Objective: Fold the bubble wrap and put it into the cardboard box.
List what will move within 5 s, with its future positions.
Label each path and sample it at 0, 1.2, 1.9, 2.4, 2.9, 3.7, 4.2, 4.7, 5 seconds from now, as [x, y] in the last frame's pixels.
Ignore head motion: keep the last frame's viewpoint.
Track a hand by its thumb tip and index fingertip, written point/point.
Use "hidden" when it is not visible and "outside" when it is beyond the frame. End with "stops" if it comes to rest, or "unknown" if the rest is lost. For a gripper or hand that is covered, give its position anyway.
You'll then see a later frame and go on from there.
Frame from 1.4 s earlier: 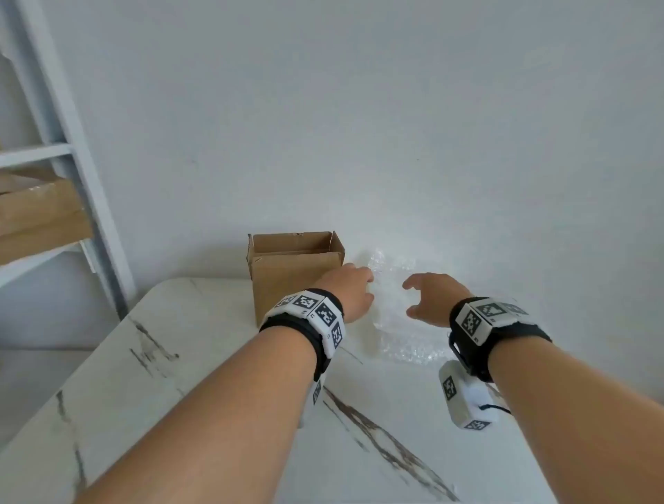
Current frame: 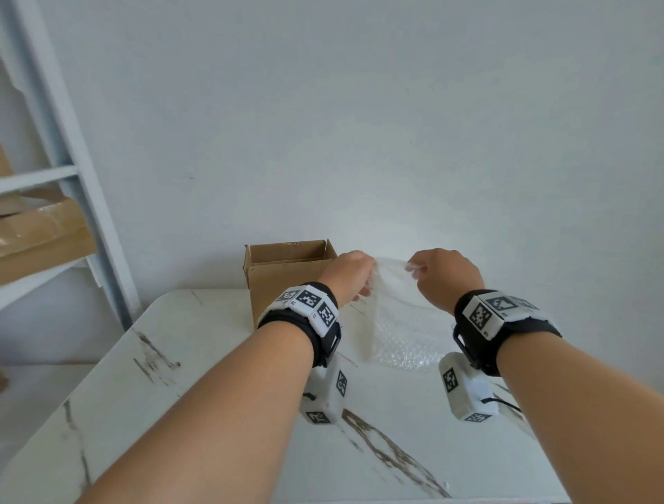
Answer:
clear bubble wrap sheet: [405, 312] [351, 308] [321, 225] [317, 251] [318, 289] [297, 269] [307, 250] [307, 286] [305, 273]
left hand: [370, 264]/[378, 265] [317, 249]/[320, 254] [289, 225]/[282, 234] [271, 260]/[271, 249] [245, 250]/[261, 255] [293, 272]/[284, 267] [280, 255]/[274, 252] [270, 249]/[282, 260] [280, 278]/[275, 245]
right hand: [428, 272]/[404, 267] [389, 248]/[382, 261] [379, 210]/[378, 214] [376, 246]/[364, 242] [384, 253]/[369, 258] [327, 240]/[331, 228] [323, 250]/[315, 251] [347, 246]/[332, 258] [316, 273]/[321, 249]

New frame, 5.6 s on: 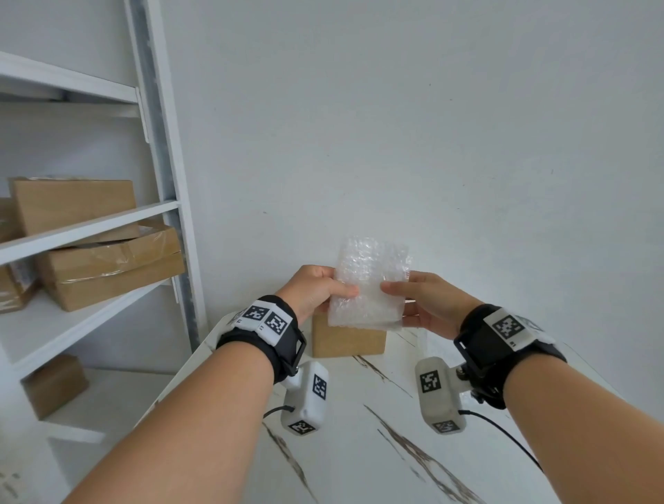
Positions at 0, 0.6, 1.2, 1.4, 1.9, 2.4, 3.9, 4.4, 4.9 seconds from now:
small open cardboard box: [349, 330] [349, 330] [349, 330] [354, 306] [357, 327] [357, 350] [337, 324] [344, 321] [347, 319]
clear bubble wrap sheet: [369, 283] [379, 298] [391, 270] [404, 266] [403, 266] [389, 286] [377, 325] [376, 326] [373, 331]
left hand: [357, 294]/[358, 286] [355, 275]/[365, 283] [355, 258]/[351, 259] [347, 298]/[349, 289] [351, 326]/[351, 313] [325, 332]/[327, 330] [319, 318]/[352, 291] stops
right hand: [379, 288]/[375, 288] [400, 291]/[385, 285] [398, 269]/[400, 266] [409, 267]/[413, 261] [408, 266]/[415, 262] [400, 279]/[407, 274] [378, 312]/[380, 310] [385, 313]/[375, 320] [380, 334]/[378, 333]

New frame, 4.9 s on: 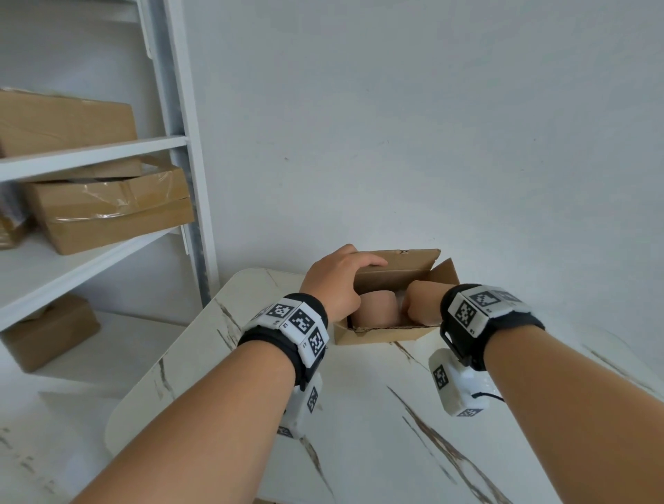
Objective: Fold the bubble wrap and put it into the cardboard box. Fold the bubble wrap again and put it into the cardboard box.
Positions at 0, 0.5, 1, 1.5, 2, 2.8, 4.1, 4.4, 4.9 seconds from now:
small open cardboard box: [392, 298] [395, 303] [395, 303] [395, 298] [392, 298] [394, 299] [404, 322] stops
clear bubble wrap sheet: [403, 307] [411, 314] [410, 317] [408, 320] hidden hidden hidden hidden hidden
clear bubble wrap sheet: hidden hidden hidden hidden hidden [506, 335] [433, 249] [391, 268] [380, 277]
left hand: [343, 289]/[386, 261] [345, 292]/[385, 266] [345, 288]/[385, 264] [343, 286]/[378, 262] [337, 276]/[353, 250] [335, 278]/[346, 244] [407, 192]/[383, 194] [364, 247]/[338, 166] [344, 251]/[377, 213]
right hand: [411, 311]/[407, 309] [418, 303]/[416, 317] [411, 317]/[413, 317] [414, 309]/[415, 317] [421, 273]/[437, 297] [467, 355]/[481, 357] [457, 231]/[450, 236] [433, 254]/[423, 247] [441, 284]/[432, 251]

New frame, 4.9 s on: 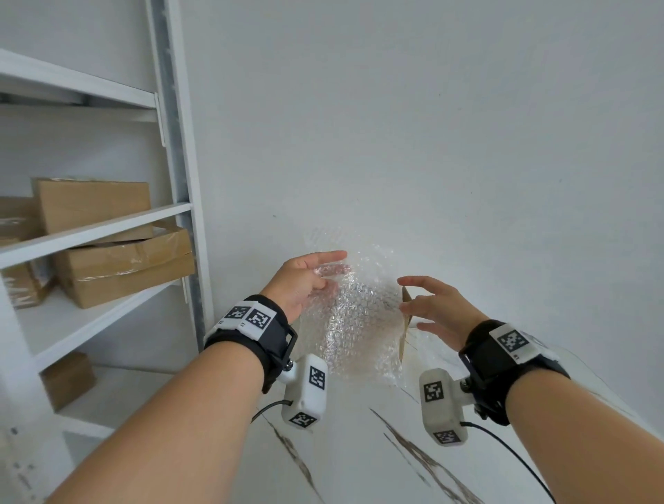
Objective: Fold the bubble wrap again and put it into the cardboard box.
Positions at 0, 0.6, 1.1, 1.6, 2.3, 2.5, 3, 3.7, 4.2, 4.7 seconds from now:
clear bubble wrap sheet: [355, 310] [371, 304] [368, 295] [368, 266] [374, 308] [368, 317] [366, 282] [379, 296] [371, 283] [395, 262]
left hand: [323, 290]/[347, 258] [333, 299]/[331, 264] [361, 283]/[342, 283] [359, 255]/[341, 257] [348, 303]/[351, 278] [362, 320]/[358, 304] [358, 286]/[356, 277] [345, 282]/[362, 285] [361, 288]/[353, 277] [334, 282]/[338, 275]
right hand: [402, 312]/[394, 285] [413, 298]/[408, 271] [382, 268]/[395, 267] [384, 273]/[373, 269] [384, 300]/[389, 285] [382, 310]/[373, 265] [371, 288]/[364, 286] [406, 296]/[388, 287] [375, 279]/[374, 279] [405, 257]/[407, 258]

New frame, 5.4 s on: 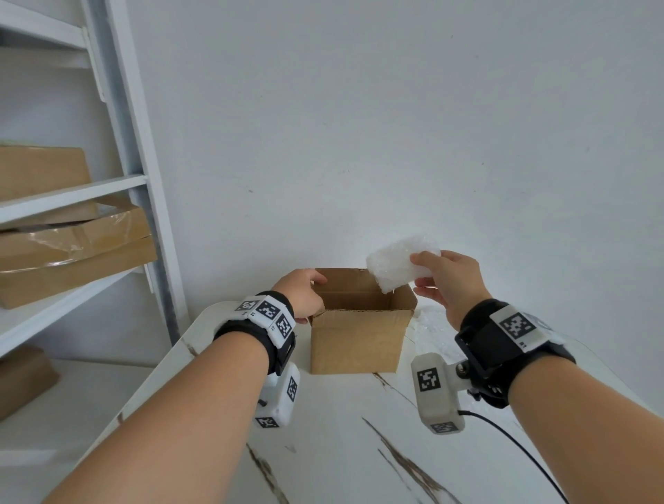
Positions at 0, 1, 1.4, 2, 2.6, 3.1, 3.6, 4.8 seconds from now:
small open cardboard box: [360, 323] [372, 336] [374, 334] [372, 340] [371, 337] [376, 339] [373, 348] [376, 336]
clear bubble wrap sheet: [400, 263] [344, 336] [340, 331] [342, 336] [336, 352] [336, 342] [338, 328] [336, 333]
left hand: [314, 305]/[328, 280] [325, 337]/[337, 313] [322, 328]/[333, 319] [322, 326]/[336, 321] [320, 336]/[331, 326] [319, 331]/[331, 329] [319, 333]/[329, 327] [318, 328]/[326, 327]
right hand: [414, 257]/[419, 258] [348, 324]/[354, 322] [340, 330]/[356, 327] [363, 334]/[344, 337] [338, 351]/[336, 342] [350, 365]/[344, 367] [340, 360]/[330, 359] [342, 353]/[335, 346]

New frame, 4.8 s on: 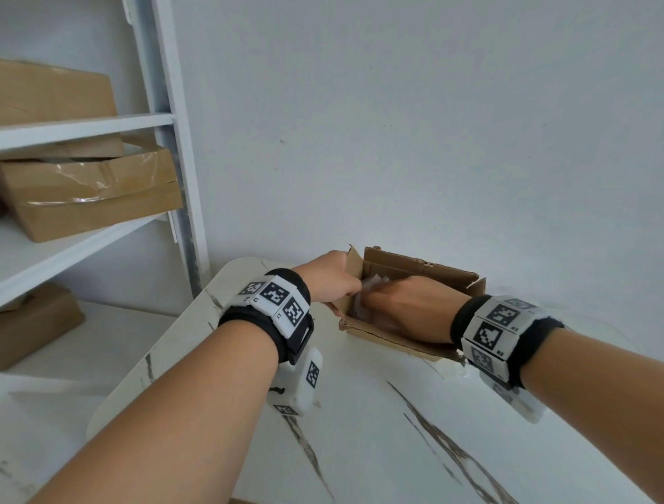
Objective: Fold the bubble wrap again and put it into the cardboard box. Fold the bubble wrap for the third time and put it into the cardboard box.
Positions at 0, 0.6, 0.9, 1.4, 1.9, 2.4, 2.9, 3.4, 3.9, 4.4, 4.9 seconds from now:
small open cardboard box: [410, 302] [413, 308] [409, 320] [411, 309] [405, 307] [412, 310] [413, 311] [411, 317] stops
clear bubble wrap sheet: hidden hidden hidden [536, 357] [536, 357] [536, 357] [543, 353] [572, 265] [453, 325] [445, 314] [466, 314]
left hand: [350, 290]/[357, 289] [352, 289]/[364, 293] [346, 296]/[358, 294] [341, 277]/[348, 274] [339, 275]/[345, 272] [339, 274]/[345, 271] [354, 254]/[354, 269] [460, 190]/[449, 160] [358, 258]/[392, 223] [369, 277]/[376, 233] [366, 239]/[353, 233]
right hand: [373, 317]/[365, 309] [379, 306]/[373, 314] [422, 279]/[391, 289] [494, 281]/[481, 281] [490, 309]/[477, 319] [466, 341]/[480, 346] [515, 317]/[522, 336] [480, 234]/[481, 272] [453, 282]/[444, 251] [455, 300]/[464, 250] [466, 262]/[464, 252]

